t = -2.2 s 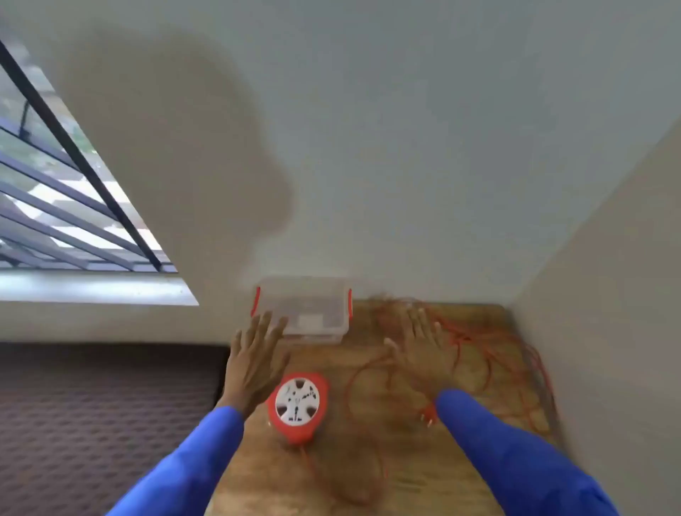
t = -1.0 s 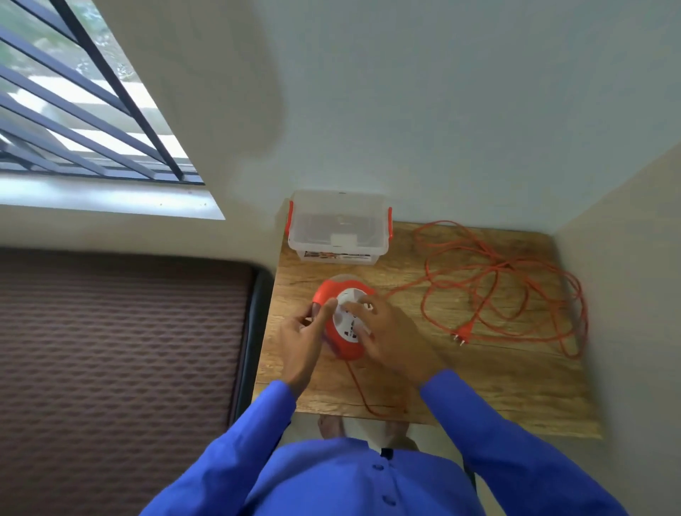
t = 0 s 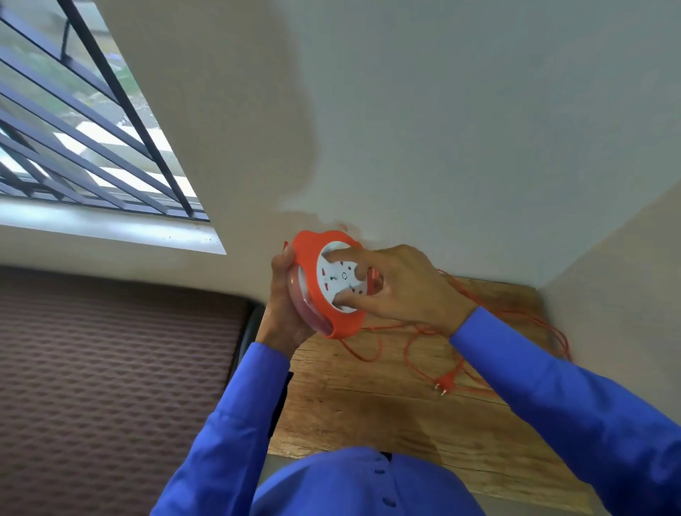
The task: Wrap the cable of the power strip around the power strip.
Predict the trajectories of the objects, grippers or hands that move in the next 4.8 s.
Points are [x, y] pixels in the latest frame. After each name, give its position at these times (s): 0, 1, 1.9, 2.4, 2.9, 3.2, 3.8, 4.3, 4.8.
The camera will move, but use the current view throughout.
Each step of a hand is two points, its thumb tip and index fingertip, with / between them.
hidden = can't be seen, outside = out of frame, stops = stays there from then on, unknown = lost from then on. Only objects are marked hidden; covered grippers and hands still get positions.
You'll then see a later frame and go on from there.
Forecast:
orange and white power strip reel with cord: [333, 283] [347, 283] [346, 287] [338, 285] [344, 292] [346, 294] [335, 293] [340, 299] [344, 293]
left hand: [309, 243]/[356, 246] [313, 246]/[365, 246] [324, 250]/[357, 245] [310, 248]/[353, 244] [320, 252]/[369, 256] [327, 257]/[358, 251] [311, 255]/[364, 254] [313, 257]/[369, 261] [316, 255]/[360, 250]
right hand: [338, 294]/[328, 250] [356, 291]/[345, 251] [365, 263]/[373, 286] [358, 297]/[335, 275] [355, 304]/[340, 263] [343, 272]/[360, 272] [367, 306]/[333, 277] [374, 302]/[335, 298] [336, 267]/[366, 280]

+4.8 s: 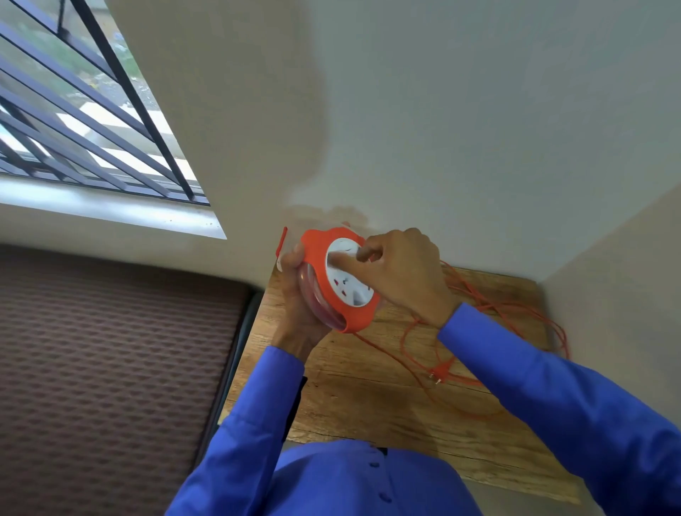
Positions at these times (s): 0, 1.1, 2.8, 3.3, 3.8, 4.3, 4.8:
orange and white power strip reel with cord: [338, 279] [341, 279] [342, 275] [347, 263] [338, 262] [346, 273] [351, 269]
left hand: [311, 239]/[357, 236] [318, 236]/[375, 244] unknown
right hand: [332, 251]/[362, 266] [353, 292]/[333, 253] [355, 288]/[334, 249] [350, 227]/[376, 265] [361, 263]/[350, 242] [359, 284]/[343, 244] [353, 232]/[383, 268]

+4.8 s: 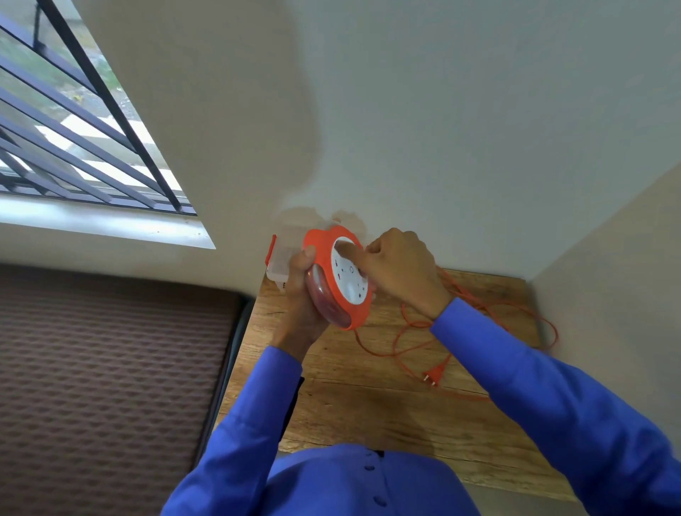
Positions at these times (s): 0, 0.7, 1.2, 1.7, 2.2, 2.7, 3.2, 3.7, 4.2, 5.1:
orange and white power strip reel with cord: [338, 277] [330, 279] [335, 276] [334, 277] [327, 282] [327, 286] [338, 273] [330, 278] [334, 286] [336, 281]
left hand: [318, 237]/[354, 230] [304, 235]/[354, 239] [316, 235]/[358, 232] [319, 238]/[364, 235] [299, 235]/[366, 246] [301, 239]/[369, 258] [325, 235]/[365, 240] [312, 238]/[352, 243] [321, 243]/[380, 255] [321, 239]/[360, 235]
right hand: [339, 240]/[372, 275] [366, 294]/[334, 271] [332, 258]/[351, 250] [358, 247]/[379, 275] [381, 285]/[328, 290] [353, 291]/[323, 278] [334, 243]/[358, 267] [350, 272]/[344, 255] [350, 295]/[328, 269] [352, 243]/[364, 293]

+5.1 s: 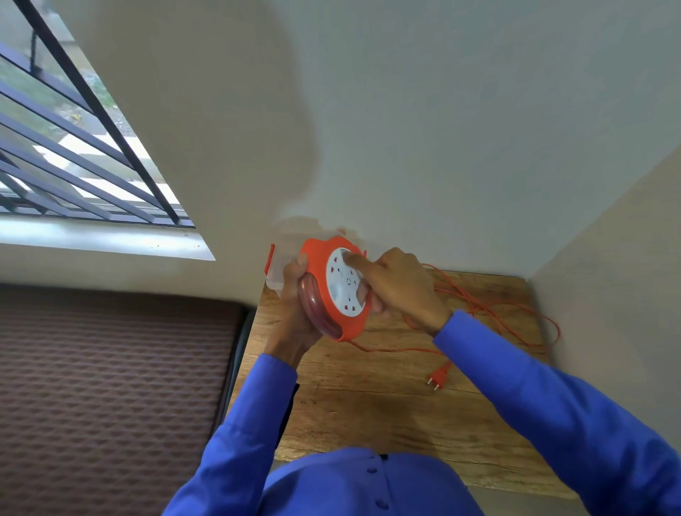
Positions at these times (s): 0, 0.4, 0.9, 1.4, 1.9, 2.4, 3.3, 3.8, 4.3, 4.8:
left hand: [317, 248]/[356, 242] [304, 248]/[358, 250] [316, 241]/[360, 248] [335, 250]/[366, 242] [310, 242]/[353, 245] [318, 241]/[360, 246] [322, 248]/[347, 246] [321, 247]/[367, 253] [340, 243]/[351, 235] [324, 240]/[349, 237]
right hand: [348, 250]/[363, 299] [360, 297]/[338, 275] [343, 296]/[336, 253] [352, 248]/[371, 289] [367, 300]/[338, 278] [352, 300]/[332, 266] [353, 270]/[358, 274] [351, 305]/[330, 272] [344, 250]/[362, 276] [355, 262]/[363, 273]

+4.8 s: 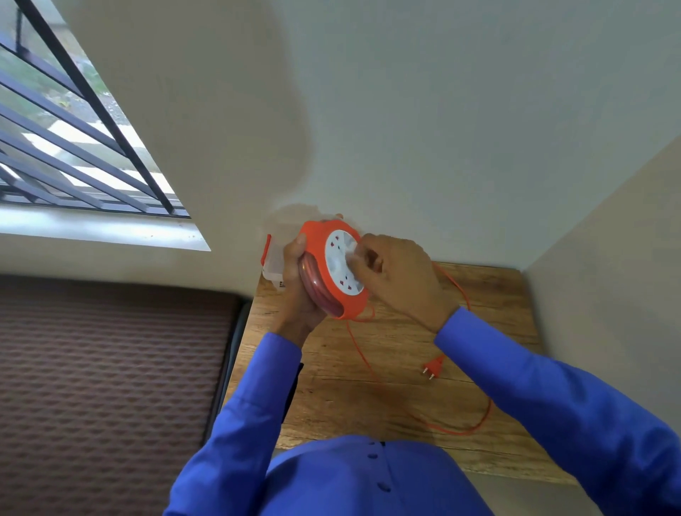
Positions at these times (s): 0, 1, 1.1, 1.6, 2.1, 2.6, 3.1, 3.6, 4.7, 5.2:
orange and white power strip reel with cord: [333, 269] [342, 268] [341, 270] [332, 275] [345, 275] [349, 264] [342, 265] [356, 267] [337, 267] [339, 267]
left hand: [322, 228]/[346, 226] [347, 233]/[362, 222] [349, 234]/[361, 225] [306, 232]/[353, 240] [316, 238]/[363, 243] [365, 236]/[358, 229] [336, 228]/[365, 223] [353, 229]/[371, 224] [306, 228]/[358, 231] [313, 231]/[356, 232]
right hand: [352, 251]/[361, 262] [352, 231]/[369, 279] [357, 237]/[361, 286] [359, 286]/[330, 266] [346, 277]/[346, 241] [367, 232]/[377, 284] [365, 280]/[347, 249] [356, 251]/[370, 245] [365, 278]/[338, 256] [339, 265]/[345, 237]

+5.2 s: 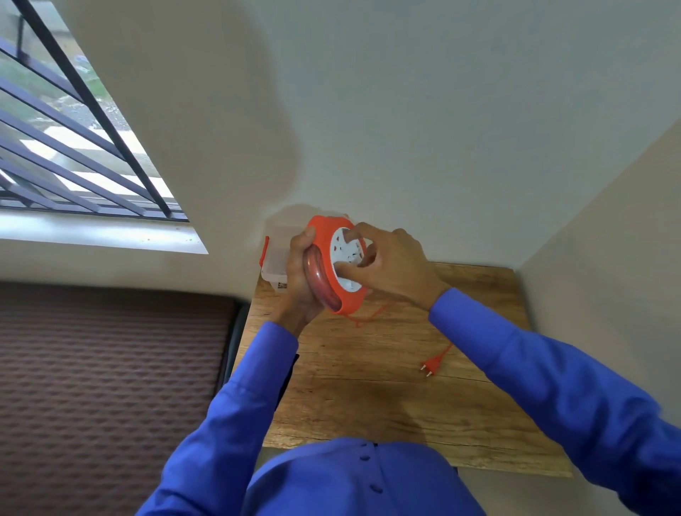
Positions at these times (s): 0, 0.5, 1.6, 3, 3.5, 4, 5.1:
left hand: [311, 230]/[353, 231] [337, 230]/[357, 227] [331, 223]/[347, 225] unknown
right hand: [337, 263]/[343, 236] [352, 233]/[357, 268] [338, 262]/[339, 230] [353, 273]/[325, 258] [344, 275]/[335, 238] [358, 231]/[359, 268] [347, 272]/[346, 238]

